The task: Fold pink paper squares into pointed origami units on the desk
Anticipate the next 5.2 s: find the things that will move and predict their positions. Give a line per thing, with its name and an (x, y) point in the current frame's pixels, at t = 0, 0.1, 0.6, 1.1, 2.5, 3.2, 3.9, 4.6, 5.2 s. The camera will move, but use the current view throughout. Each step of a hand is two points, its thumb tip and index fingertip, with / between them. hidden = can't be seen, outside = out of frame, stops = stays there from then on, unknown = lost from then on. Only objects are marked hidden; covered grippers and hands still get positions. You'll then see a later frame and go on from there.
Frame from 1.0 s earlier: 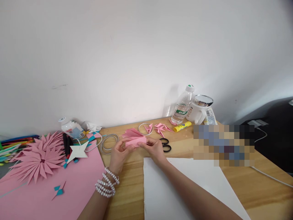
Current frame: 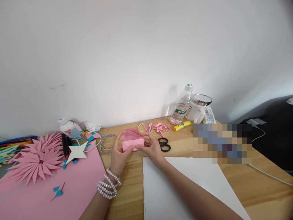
left hand: (134, 146)/(126, 134) (134, 146)/(129, 136) (134, 146)/(133, 143) (134, 148)/(132, 141) (134, 147)/(132, 143) (136, 148)/(135, 145) (134, 147)/(134, 148) stops
right hand: (137, 147)/(141, 138) (137, 147)/(139, 138) (137, 147)/(139, 141) (138, 146)/(139, 142) (138, 145)/(140, 145) (140, 142)/(140, 145) (137, 147)/(138, 139) (137, 148)/(139, 147) (136, 148)/(139, 148)

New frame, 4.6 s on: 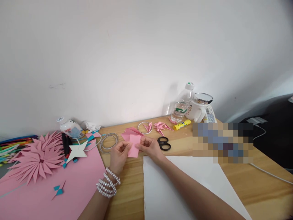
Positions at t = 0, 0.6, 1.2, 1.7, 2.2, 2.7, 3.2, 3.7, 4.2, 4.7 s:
left hand: (133, 145)/(132, 146) (133, 145)/(133, 147) (136, 146)/(135, 148) (135, 148)/(134, 149) (134, 147)/(132, 148) (134, 146)/(133, 145) (136, 149)/(133, 144) (138, 149)/(134, 143) (135, 150)/(134, 143) (135, 148)/(133, 143)
right hand: (137, 147)/(139, 146) (136, 147)/(140, 147) (136, 148)/(136, 142) (136, 149)/(138, 141) (139, 145)/(143, 139) (145, 137)/(148, 135) (138, 145)/(136, 144) (138, 146)/(135, 142) stops

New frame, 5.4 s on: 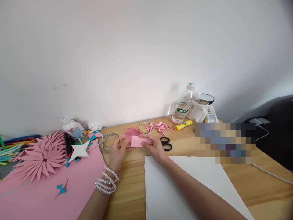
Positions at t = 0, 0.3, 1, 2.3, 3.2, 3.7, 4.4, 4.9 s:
pink paper square: (139, 142) (136, 144) (135, 144) (131, 141) (132, 140) (133, 139) (138, 138) (137, 138)
left hand: (131, 141)/(128, 138) (135, 144)/(133, 144) (142, 151)/(140, 140) (131, 142)/(130, 138) (132, 144)/(132, 138) (137, 148)/(135, 139) (136, 146)/(136, 141) (135, 146)/(135, 142)
right hand: (142, 144)/(139, 137) (141, 143)/(140, 134) (139, 143)/(138, 134) (135, 152)/(134, 147) (134, 153)/(136, 150) (137, 145)/(139, 145) (137, 147)/(137, 140) (137, 148)/(137, 140)

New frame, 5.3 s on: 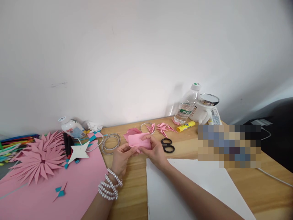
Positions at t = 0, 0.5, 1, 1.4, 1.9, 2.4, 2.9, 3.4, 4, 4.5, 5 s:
pink paper square: (139, 141) (140, 144) (140, 145) (141, 145) (141, 145) (143, 144) (144, 144) (144, 144) (140, 144) (140, 143) (133, 139)
left hand: (138, 148)/(137, 146) (139, 150)/(137, 146) (139, 149)/(137, 149) (137, 148)/(136, 148) (136, 147)/(135, 149) (140, 147)/(139, 154) (142, 149)/(139, 155) (143, 150)/(140, 155) (138, 148)/(137, 152) (136, 148)/(134, 144) (132, 144)/(130, 140)
right hand: (140, 148)/(143, 140) (139, 149)/(142, 134) (139, 149)/(141, 136) (140, 148)/(141, 136) (140, 149)/(140, 138) (141, 147)/(140, 140) (141, 147)/(143, 136) (142, 147)/(143, 136) (140, 151)/(140, 138) stops

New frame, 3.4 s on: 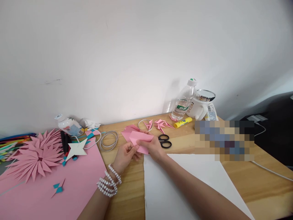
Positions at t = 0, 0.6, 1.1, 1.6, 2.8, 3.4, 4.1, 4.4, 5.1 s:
pink paper square: (141, 140) (137, 140) (137, 139) (130, 135) (137, 134) stops
left hand: (140, 146)/(137, 151) (135, 144)/(134, 148) (133, 144)/(131, 141) (129, 140)/(127, 137) (134, 144)/(134, 139) (135, 144)/(135, 140) (134, 143)/(135, 144) (136, 145)/(137, 144) (136, 147)/(136, 145)
right hand: (138, 143)/(140, 133) (137, 147)/(137, 134) (137, 148)/(136, 136) (137, 147)/(137, 134) (137, 144)/(139, 135) (136, 144)/(139, 141) (136, 144)/(135, 143) (137, 143)/(135, 140) (137, 144)/(136, 141)

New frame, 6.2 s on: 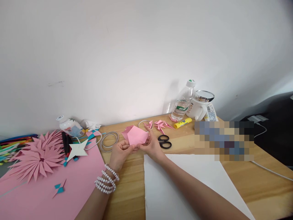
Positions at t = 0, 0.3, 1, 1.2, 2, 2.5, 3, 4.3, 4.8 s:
pink paper square: (137, 136) (137, 136) (136, 140) (134, 140) (133, 140) (135, 138) (136, 142) stops
left hand: (136, 146)/(135, 144) (136, 145)/(134, 144) (133, 145)/(131, 145) (130, 141)/(129, 140) (129, 140)/(130, 136) (135, 145)/(134, 136) (135, 146)/(134, 139) (134, 144)/(132, 144) (133, 145)/(132, 142)
right hand: (138, 145)/(145, 126) (140, 143)/(145, 126) (145, 141)/(138, 136) (143, 141)/(137, 138) (133, 151)/(135, 149) (137, 143)/(138, 144) (136, 147)/(136, 146) (138, 147)/(135, 142) (139, 146)/(136, 143)

